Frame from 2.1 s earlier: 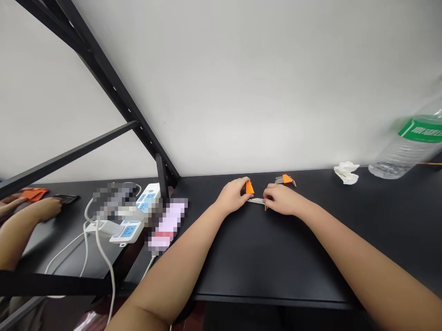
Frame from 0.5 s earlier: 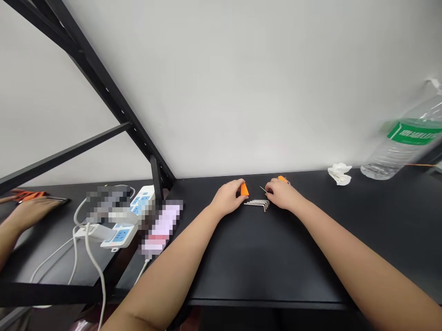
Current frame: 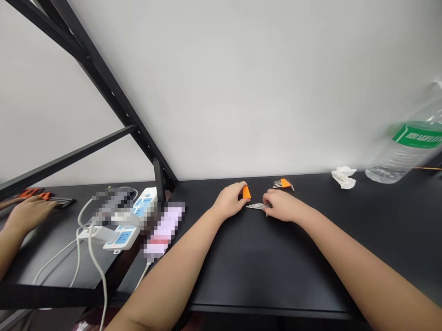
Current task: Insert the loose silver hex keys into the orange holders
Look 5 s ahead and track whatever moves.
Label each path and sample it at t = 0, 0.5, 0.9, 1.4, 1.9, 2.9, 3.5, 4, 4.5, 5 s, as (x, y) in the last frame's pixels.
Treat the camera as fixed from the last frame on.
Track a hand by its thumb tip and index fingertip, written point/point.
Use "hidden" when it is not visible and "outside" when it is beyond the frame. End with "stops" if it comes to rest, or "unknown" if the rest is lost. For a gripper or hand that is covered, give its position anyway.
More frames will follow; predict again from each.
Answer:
large silver hex key: (256, 208) (256, 208) (256, 208) (256, 208) (260, 204) (257, 192) (248, 201) stops
left hand: (249, 200)/(249, 188) (257, 206)/(256, 196) (248, 200)/(248, 186) (251, 201)/(249, 188) (251, 203)/(250, 190) (249, 199)/(244, 188) (247, 202)/(248, 189) (245, 201)/(247, 189) (249, 203)/(250, 190) (249, 203)/(250, 190)
right hand: (266, 209)/(269, 209) (260, 193)/(257, 196) (273, 195)/(273, 199) (273, 195)/(270, 199) (266, 207)/(268, 205) (266, 194)/(261, 198) (259, 201)/(259, 203) (269, 205)/(268, 208) (263, 199)/(261, 204) (263, 196)/(260, 201)

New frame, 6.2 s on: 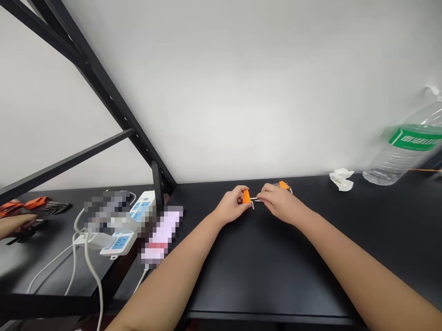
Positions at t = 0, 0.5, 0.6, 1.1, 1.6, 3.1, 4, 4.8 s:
silver hex key: hidden hidden (259, 201) (256, 196) (254, 195) (249, 199) hidden hidden

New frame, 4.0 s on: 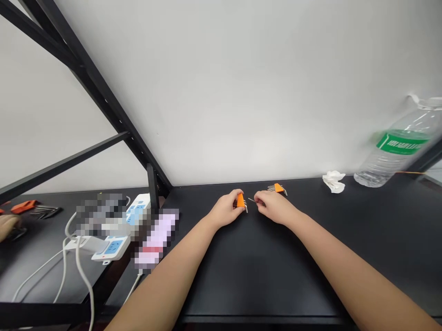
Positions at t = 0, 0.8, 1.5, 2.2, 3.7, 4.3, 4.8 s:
orange hex key holder: (240, 200) (243, 202) (244, 204) (240, 199) (248, 207) (249, 211) (250, 212)
small silver hex key: hidden hidden hidden (261, 198) (254, 203) (252, 205) hidden
left hand: (244, 208)/(244, 194) (247, 210)/(247, 197) (248, 211)/(250, 199) (239, 206)/(244, 190) (251, 215)/(252, 204) (252, 218)/(253, 208) (252, 218)/(256, 205)
right hand: (261, 203)/(259, 206) (256, 200)/(252, 204) (255, 200)/(254, 201) (264, 199)/(260, 198) (257, 204)/(251, 206) (256, 207)/(251, 195) (255, 199)/(250, 191)

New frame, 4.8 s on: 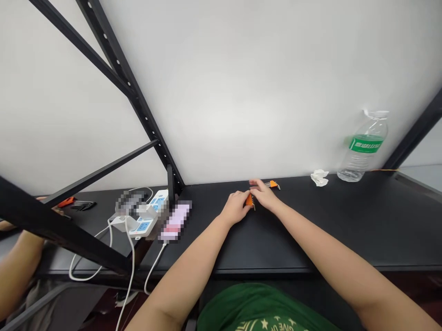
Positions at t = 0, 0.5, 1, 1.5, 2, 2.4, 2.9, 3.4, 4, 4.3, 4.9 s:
thin silver hex key: hidden (263, 197) (253, 197) (253, 197) (253, 198) (254, 197) hidden hidden hidden hidden hidden
tiny silver hex key: hidden (262, 190) hidden hidden hidden hidden (263, 189) (259, 192) (254, 196) stops
right hand: (253, 191)/(250, 185) (265, 202)/(266, 201) (257, 196)/(254, 198) (256, 196)/(253, 199) (256, 196)/(252, 199) (251, 194)/(256, 196) (268, 190)/(265, 191) (261, 200)/(260, 200) (257, 197)/(255, 199) stops

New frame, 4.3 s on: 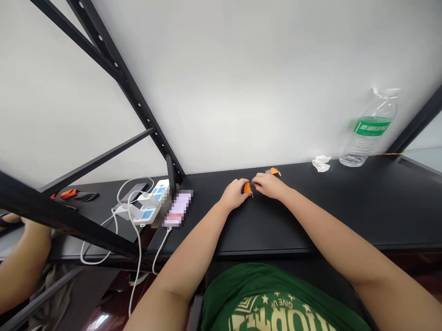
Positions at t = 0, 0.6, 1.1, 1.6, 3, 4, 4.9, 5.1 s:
orange hex key holder: (247, 188) (247, 189) (248, 190) (244, 187) (243, 177) stops
orange hex key holder: (274, 171) (274, 171) (274, 171) (273, 171) (245, 186) stops
silver hex key: hidden hidden hidden hidden hidden (249, 182) (254, 192) (254, 192)
right hand: (256, 184)/(254, 187) (255, 184)/(254, 186) (256, 184)/(250, 183) (277, 170)/(277, 165) (252, 189)/(255, 190) (256, 182)/(252, 181) (262, 195)/(261, 194) (256, 189)/(256, 187)

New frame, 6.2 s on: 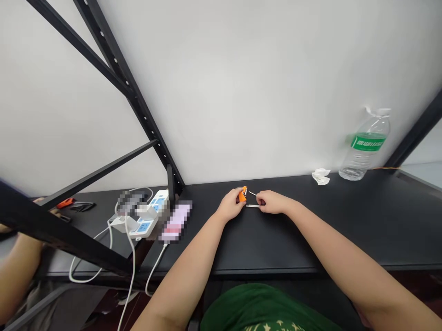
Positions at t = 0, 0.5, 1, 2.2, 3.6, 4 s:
silver hex key: (253, 194) (257, 194) (253, 203) (255, 202) hidden hidden
right hand: (260, 207)/(262, 205) (263, 197)/(263, 198) (261, 207)/(257, 206) (262, 205)/(265, 203) (255, 198)/(252, 194) (254, 199)/(250, 195)

